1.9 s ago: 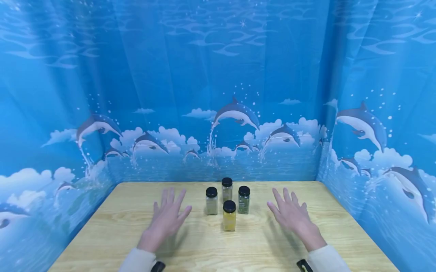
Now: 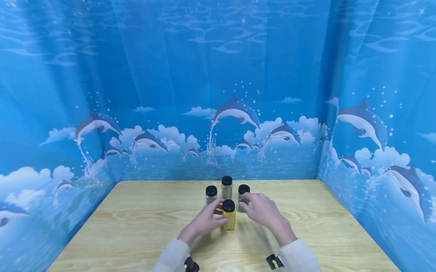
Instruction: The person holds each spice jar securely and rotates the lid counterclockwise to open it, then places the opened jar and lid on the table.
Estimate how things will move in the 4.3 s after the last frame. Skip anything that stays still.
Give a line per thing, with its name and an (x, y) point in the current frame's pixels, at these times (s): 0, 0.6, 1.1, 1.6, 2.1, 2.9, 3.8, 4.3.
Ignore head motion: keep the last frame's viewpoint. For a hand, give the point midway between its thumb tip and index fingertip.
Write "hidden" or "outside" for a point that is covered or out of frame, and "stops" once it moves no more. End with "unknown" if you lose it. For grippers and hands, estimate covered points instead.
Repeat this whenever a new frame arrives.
glass jar of yellow spice: (229, 219) (227, 224) (225, 228) (223, 230) stops
black lid of the yellow spice jar: (228, 206) (226, 210) (224, 214) (223, 216) stops
left hand: (229, 212) (228, 217) (225, 223) (224, 224) (222, 226) stops
right hand: (239, 203) (233, 204) (229, 208) (224, 210) (221, 214) (220, 219) stops

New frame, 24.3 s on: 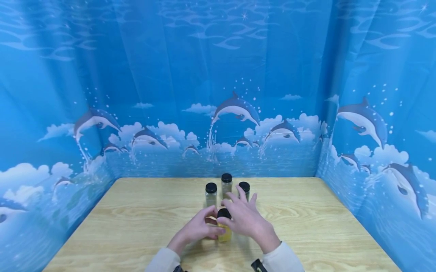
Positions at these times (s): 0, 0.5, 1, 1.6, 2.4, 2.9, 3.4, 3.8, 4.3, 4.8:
black lid of the yellow spice jar: (224, 215) (224, 215) (224, 216) (224, 215) (224, 214) (224, 215) (224, 214) (224, 215) (224, 215) (226, 206)

